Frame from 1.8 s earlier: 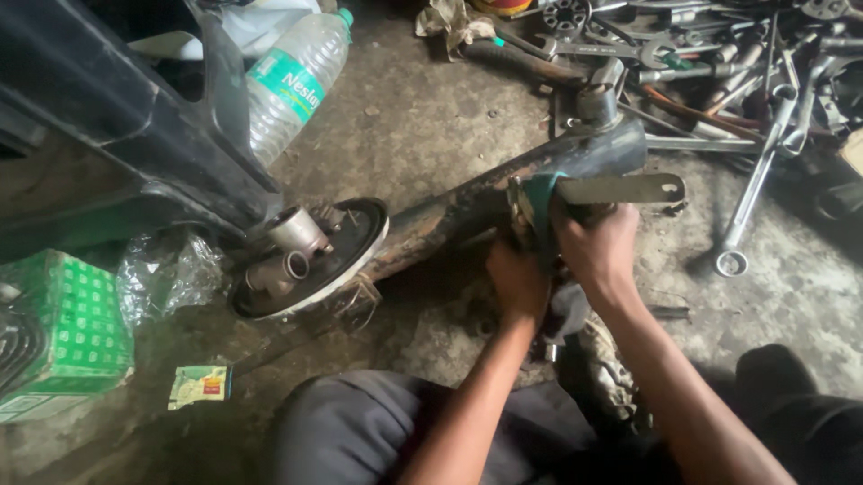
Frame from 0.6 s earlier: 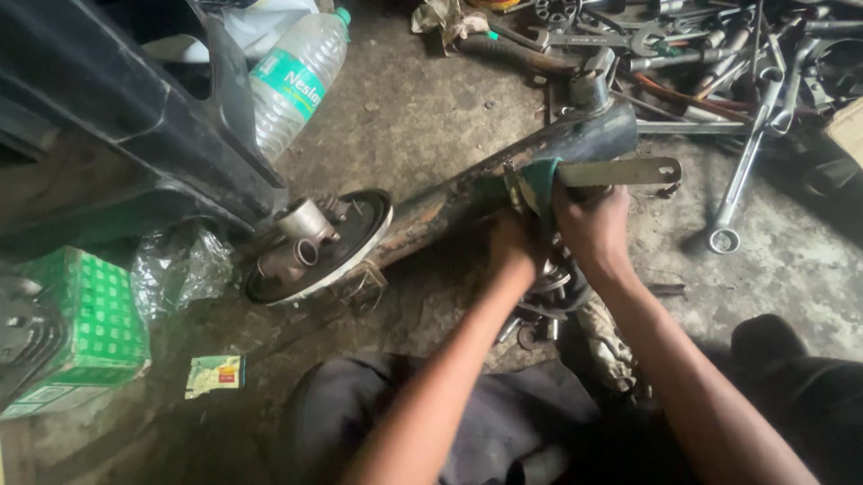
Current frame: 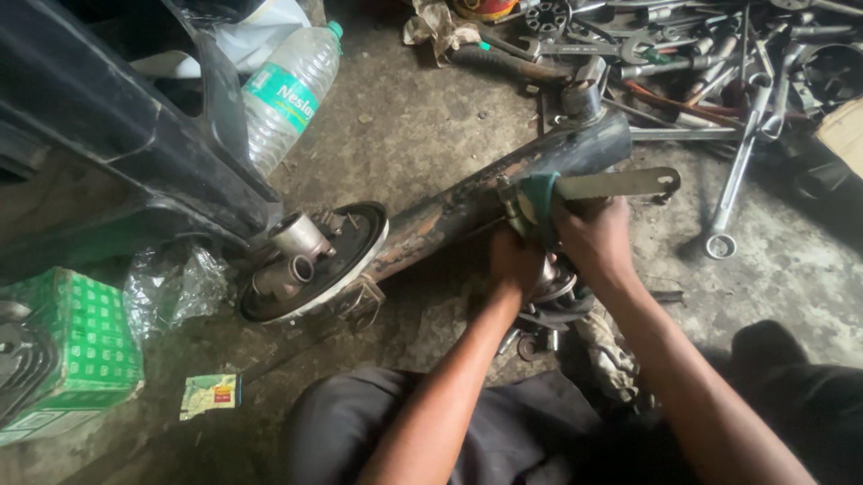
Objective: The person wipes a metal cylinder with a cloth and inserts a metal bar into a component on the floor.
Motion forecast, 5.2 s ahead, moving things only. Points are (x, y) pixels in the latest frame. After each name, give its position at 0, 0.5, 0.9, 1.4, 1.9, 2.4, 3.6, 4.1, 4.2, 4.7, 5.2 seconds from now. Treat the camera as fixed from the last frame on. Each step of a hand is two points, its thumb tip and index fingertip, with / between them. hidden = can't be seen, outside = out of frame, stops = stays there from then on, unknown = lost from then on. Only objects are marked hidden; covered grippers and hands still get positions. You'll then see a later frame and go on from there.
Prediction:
flat metal hacksaw blade: (616, 185) (611, 187) (613, 180) (613, 186) (600, 196) (589, 198) (604, 190) (642, 167) (630, 177) (619, 191) (611, 205)
left hand: (543, 229)/(549, 238) (545, 223)/(550, 243) (547, 225)/(550, 243) (536, 242)/(531, 242) (538, 237)/(523, 242) (544, 232)/(524, 241) (544, 243)/(528, 235) (517, 247)/(514, 251) (513, 246)/(514, 252) (533, 235)/(532, 239) (545, 233)/(533, 245)
right hand: (550, 197)/(550, 190) (547, 194)/(552, 187) (547, 197)/(553, 186) (541, 195)/(542, 186) (533, 209)/(541, 200) (529, 214)/(542, 207) (549, 202)/(553, 197) (572, 190)/(573, 180) (559, 198)/(557, 188) (546, 216)/(546, 199) (544, 220)/(557, 203)

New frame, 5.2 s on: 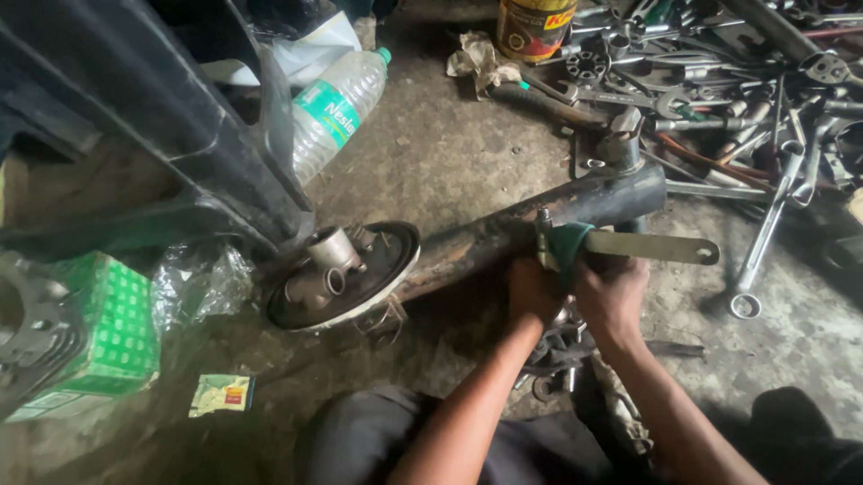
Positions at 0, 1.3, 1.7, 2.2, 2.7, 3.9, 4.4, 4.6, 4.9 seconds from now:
flat metal hacksaw blade: (650, 248) (650, 248) (651, 254) (654, 255) (655, 237) (647, 241) (640, 258) stops
right hand: (580, 254)/(594, 239) (576, 252)/(581, 248) (576, 256)/(581, 253) (579, 253)/(577, 254) (586, 253)/(598, 242) (582, 244)/(586, 244) (577, 255)/(580, 252) (574, 258)/(579, 258) (578, 256)/(581, 251)

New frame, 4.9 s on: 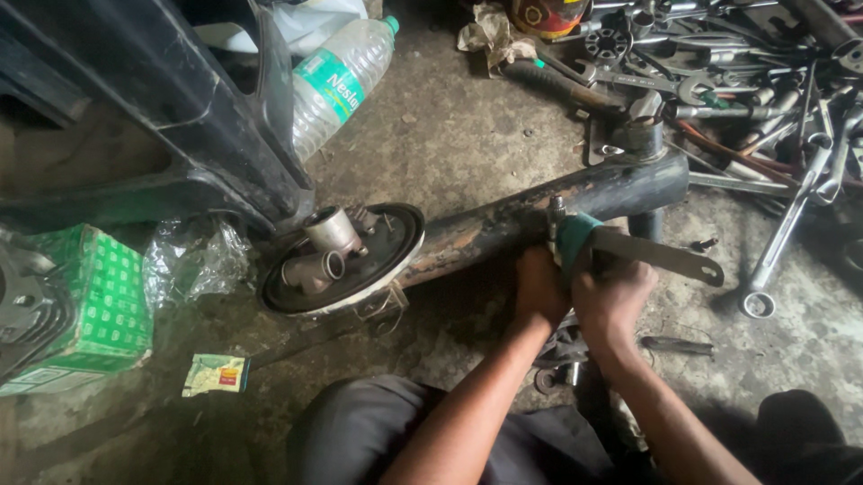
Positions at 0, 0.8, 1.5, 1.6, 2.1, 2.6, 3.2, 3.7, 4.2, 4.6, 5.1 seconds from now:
teal and dark cloth: (576, 242) (571, 236) (570, 229) (571, 232) (577, 239) (573, 239) (566, 233) (567, 226) (564, 234) (572, 239) (599, 229)
flat metal hacksaw blade: (657, 255) (647, 246) (654, 227) (664, 237) (675, 246) (664, 247) (647, 249) (651, 238) (642, 259) (645, 272) (701, 241)
right hand: (587, 247)/(590, 242) (585, 234)/(592, 227) (583, 220)/(587, 221) (587, 232)/(596, 221) (585, 236)/(595, 228) (581, 238)/(588, 235) (580, 227)/(586, 226) (585, 222)/(590, 225) (579, 241)/(588, 234) (590, 238)/(590, 232) (618, 216)/(616, 199)

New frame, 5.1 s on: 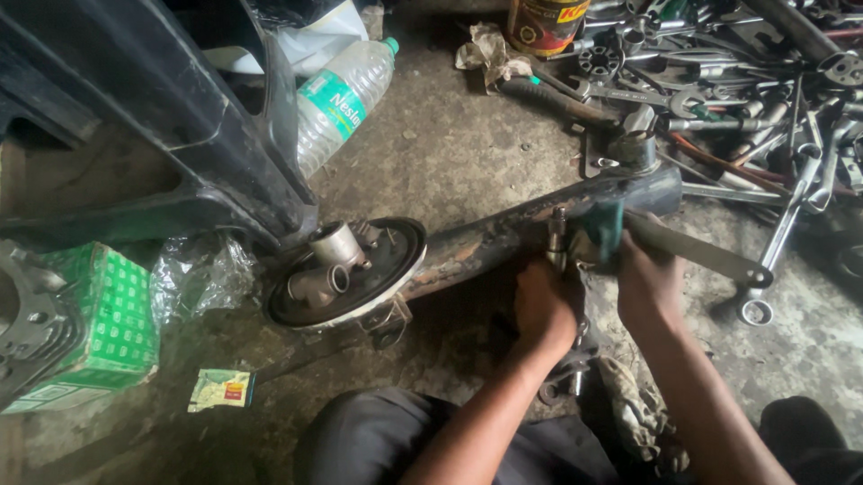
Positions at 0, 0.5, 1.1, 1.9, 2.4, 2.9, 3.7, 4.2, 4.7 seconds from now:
steel crankshaft: (557, 288) (565, 300) (570, 301) (564, 299) (573, 309) (540, 293) (544, 288) (547, 290) (540, 288)
teal and dark cloth: (597, 240) (576, 240) (600, 255) (590, 278) (630, 280) (607, 260) (597, 253) (600, 260) (583, 259)
flat metal hacksaw blade: (696, 251) (657, 257) (653, 203) (642, 296) (669, 202) (629, 207) (691, 211) hidden hidden
left hand: (573, 267)/(557, 278) (556, 263)/(573, 273) (611, 284)/(597, 301) (613, 305)/(597, 289) (640, 294)/(604, 296) (590, 268)/(566, 272) (585, 267)/(568, 268) (611, 275)/(584, 274) (603, 265)/(569, 273)
right hand: (615, 226)/(613, 210) (592, 229)/(593, 207) (606, 229)/(612, 232) (596, 263)/(577, 235) (639, 244)/(644, 259) (604, 231)/(606, 235) (628, 222)/(619, 236) (610, 225)/(623, 259) (603, 243)/(614, 259)

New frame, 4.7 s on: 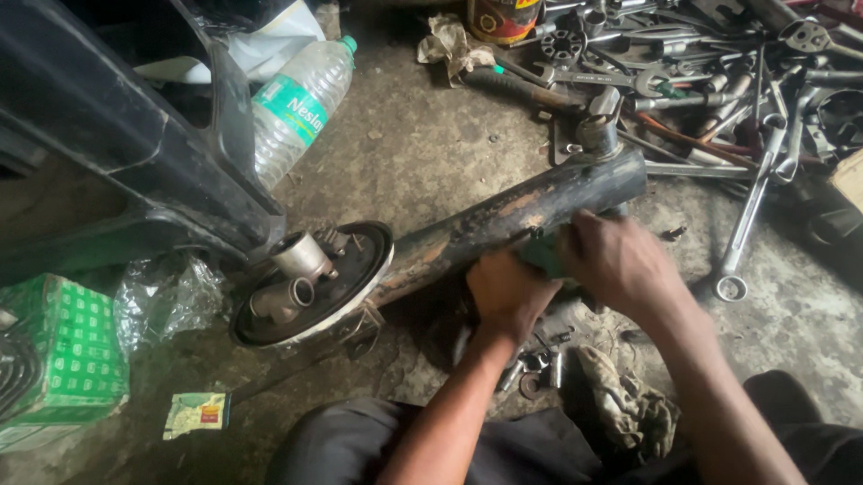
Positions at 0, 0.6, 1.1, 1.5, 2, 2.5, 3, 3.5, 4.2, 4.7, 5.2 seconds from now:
steel crankshaft: (510, 283) (526, 286) (512, 255) (514, 259) (509, 264) (505, 263) (510, 257) (513, 263) (470, 221) stops
teal and dark cloth: (543, 253) (674, 225) (629, 219) (621, 258) (589, 256) (586, 264) (545, 333) stops
flat metal hacksaw blade: hidden (660, 279) (660, 279) (660, 279) (660, 279) (660, 279) (660, 279) (644, 247) (605, 166) (598, 168) (588, 165)
left hand: (570, 255)/(538, 266) (562, 257)/(548, 270) (535, 235)/(521, 244) (551, 233)/(527, 239) (528, 249)/(529, 262) (544, 269)/(528, 262) (550, 224)/(536, 241) (569, 232)/(557, 253) (497, 191)/(497, 195) (502, 197)/(503, 201) (498, 191)/(498, 203)
right hand: (569, 234)/(581, 248) (772, 172)/(740, 170) (693, 185)/(659, 180) (652, 199)/(629, 203) (604, 204)/(588, 230) (597, 194)/(600, 237) (624, 254)/(618, 257) (622, 279)/(631, 277) (609, 172)/(593, 155) (572, 194)/(562, 177) (617, 159)/(588, 145)

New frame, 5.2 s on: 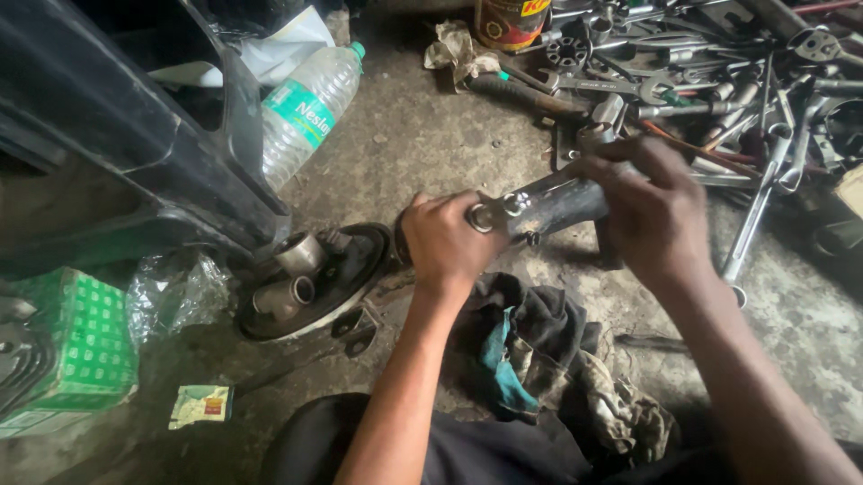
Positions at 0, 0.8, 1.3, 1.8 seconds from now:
flat metal hacksaw blade: (562, 179) (556, 182) (557, 199) (547, 231)
right hand: (601, 172)/(571, 158) (581, 174)/(562, 171) (586, 189)/(574, 151) (561, 213)/(553, 173)

